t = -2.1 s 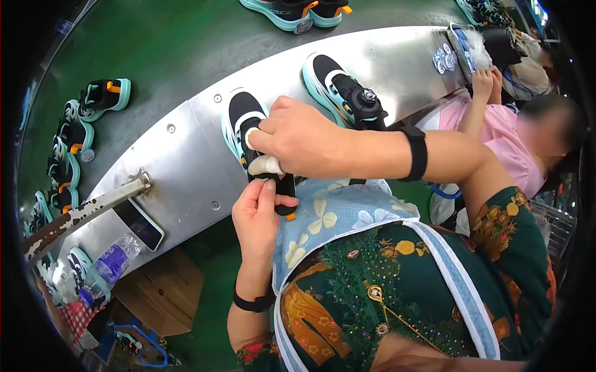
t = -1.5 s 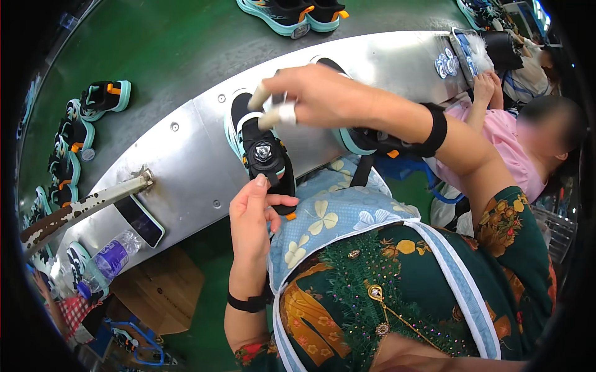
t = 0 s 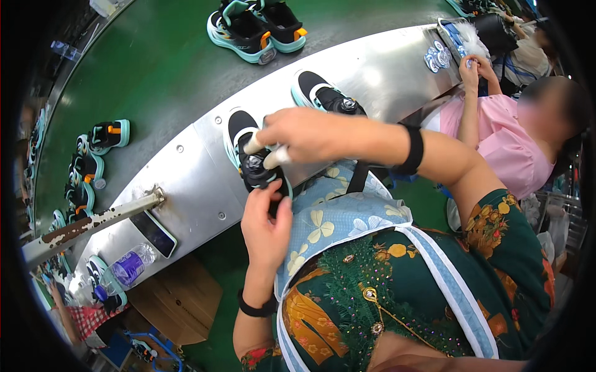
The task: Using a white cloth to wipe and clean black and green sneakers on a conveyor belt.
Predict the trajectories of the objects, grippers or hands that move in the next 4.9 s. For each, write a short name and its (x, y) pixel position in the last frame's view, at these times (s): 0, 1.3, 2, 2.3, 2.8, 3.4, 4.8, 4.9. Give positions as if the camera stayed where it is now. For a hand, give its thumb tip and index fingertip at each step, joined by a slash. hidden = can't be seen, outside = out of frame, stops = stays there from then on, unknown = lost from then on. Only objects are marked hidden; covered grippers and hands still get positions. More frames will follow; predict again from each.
black and mint sneaker: (255, 156) (140, 96) stops
black and mint sneaker: (240, 35) (232, 35) (240, 123) stops
black and mint sneaker: (279, 26) (271, 17) (306, 143) (308, 147) (324, 138) (333, 131) (355, 120) (357, 117)
left hand: (283, 201)/(278, 185) (250, 47)/(245, 36) (287, 180)/(274, 169) (290, 165)/(283, 160) (312, 162)/(322, 167) (324, 161)/(335, 168) (350, 145)/(360, 152) (351, 143)/(361, 151)
right hand: (270, 166)/(252, 150) (292, 40)/(281, 27) (347, 126)/(327, 115) (315, 147)/(279, 141) (338, 152)/(318, 139) (335, 144)/(334, 128) (355, 131)/(354, 114) (366, 136)/(361, 124)

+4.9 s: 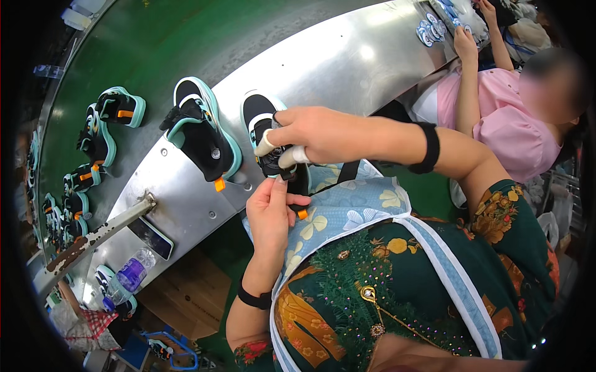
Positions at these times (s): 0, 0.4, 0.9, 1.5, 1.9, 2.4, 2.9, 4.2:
black and mint sneaker: (202, 131) (202, 131) (202, 131) (211, 119) (251, 160) (259, 143) (257, 137) (259, 116)
black and mint sneaker: (274, 150) (278, 147) (279, 145) (283, 135) (328, 32) stops
left hand: (278, 172)/(293, 176) (266, 161)/(293, 168) (274, 157)/(293, 170) (239, 160)/(229, 143) (239, 196)/(231, 186) (241, 166)/(255, 175) (259, 156)/(273, 160) (264, 136)/(280, 139)
right hand: (290, 166)/(284, 153) (281, 140)/(271, 122) (291, 153)/(267, 143) (325, 163)/(310, 164) (329, 120)/(307, 106) (275, 147)/(250, 149) (270, 147)/(262, 136) (272, 128)/(265, 114)

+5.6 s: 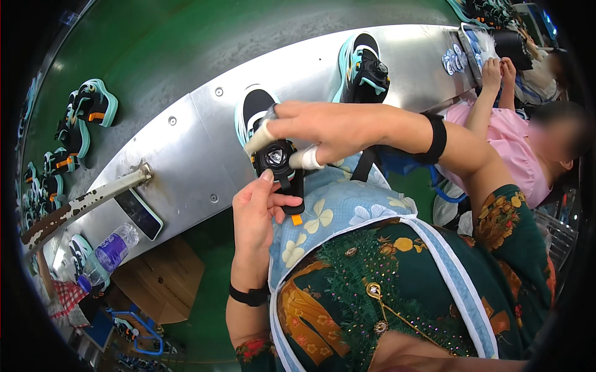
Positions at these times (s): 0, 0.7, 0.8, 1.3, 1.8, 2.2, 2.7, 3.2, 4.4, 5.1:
black and mint sneaker: (270, 151) (271, 136) (272, 133) (300, 132) (300, 132) (309, 113) (312, 86) (157, 24) (156, 57) (156, 57)
black and mint sneaker: (362, 74) (362, 74) (362, 74) (362, 74) (362, 74) (348, 92) (331, 100) (185, 32) (193, 46) (193, 46)
left hand: (266, 171)/(283, 183) (265, 159)/(283, 171) (266, 157)/(284, 168) (282, 174)/(274, 162) (318, 195)/(299, 168) (317, 180)/(316, 165) (334, 148)/(342, 120) (182, 56)/(174, 41) unknown
right hand: (297, 166)/(268, 157) (296, 154)/(266, 141) (302, 146)/(267, 140) (321, 144)/(303, 120) (350, 120)/(331, 94) (383, 138)/(376, 125) (387, 116)/(377, 113) (388, 120)/(379, 117) (347, 152)/(342, 146) (346, 156)/(347, 149)

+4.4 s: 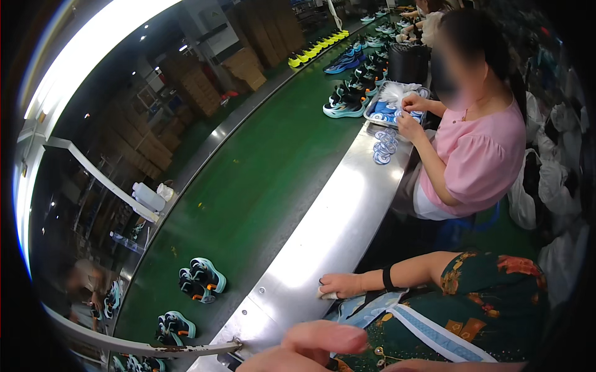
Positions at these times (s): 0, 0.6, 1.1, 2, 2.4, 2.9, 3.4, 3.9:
left hand: outside (289, 304)/(271, 297) (325, 305)/(306, 300) (327, 307)/(311, 302) (329, 306)/(312, 302) stops

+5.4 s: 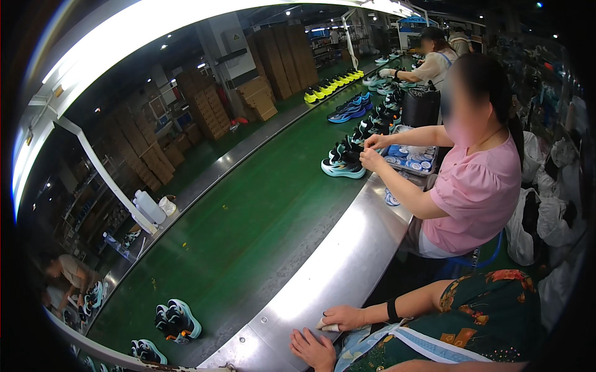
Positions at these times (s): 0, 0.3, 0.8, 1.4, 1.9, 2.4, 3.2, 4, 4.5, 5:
right hand: (327, 330)/(320, 328) (327, 330)/(320, 328) (328, 330)/(326, 327) (328, 330)/(323, 327) (329, 330)/(325, 327) (329, 330)/(327, 327) (331, 330)/(329, 326) (332, 327)/(328, 323) (352, 299)/(348, 301) (380, 304)/(371, 305)

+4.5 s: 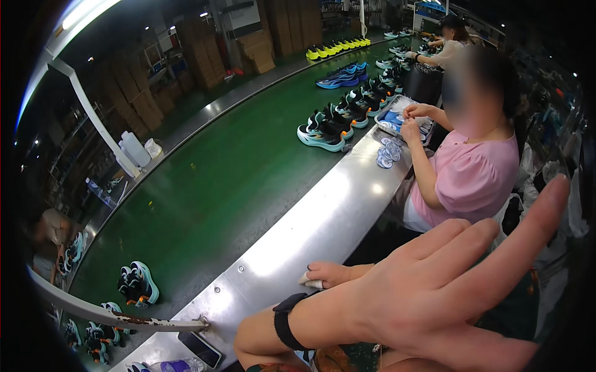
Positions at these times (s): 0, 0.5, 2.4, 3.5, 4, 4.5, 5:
black and mint sneaker: (332, 126) (332, 126) (332, 126) (306, 274) (306, 268) (309, 265) (312, 263)
left hand: (445, 298)/(458, 277) (336, 256)/(330, 234) (292, 305)/(283, 299) (321, 285)/(329, 287) stops
right hand: (329, 259)/(325, 261) (357, 268)/(347, 268) (330, 272)/(314, 272) (317, 271)/(298, 275) (322, 277)/(317, 267) stops

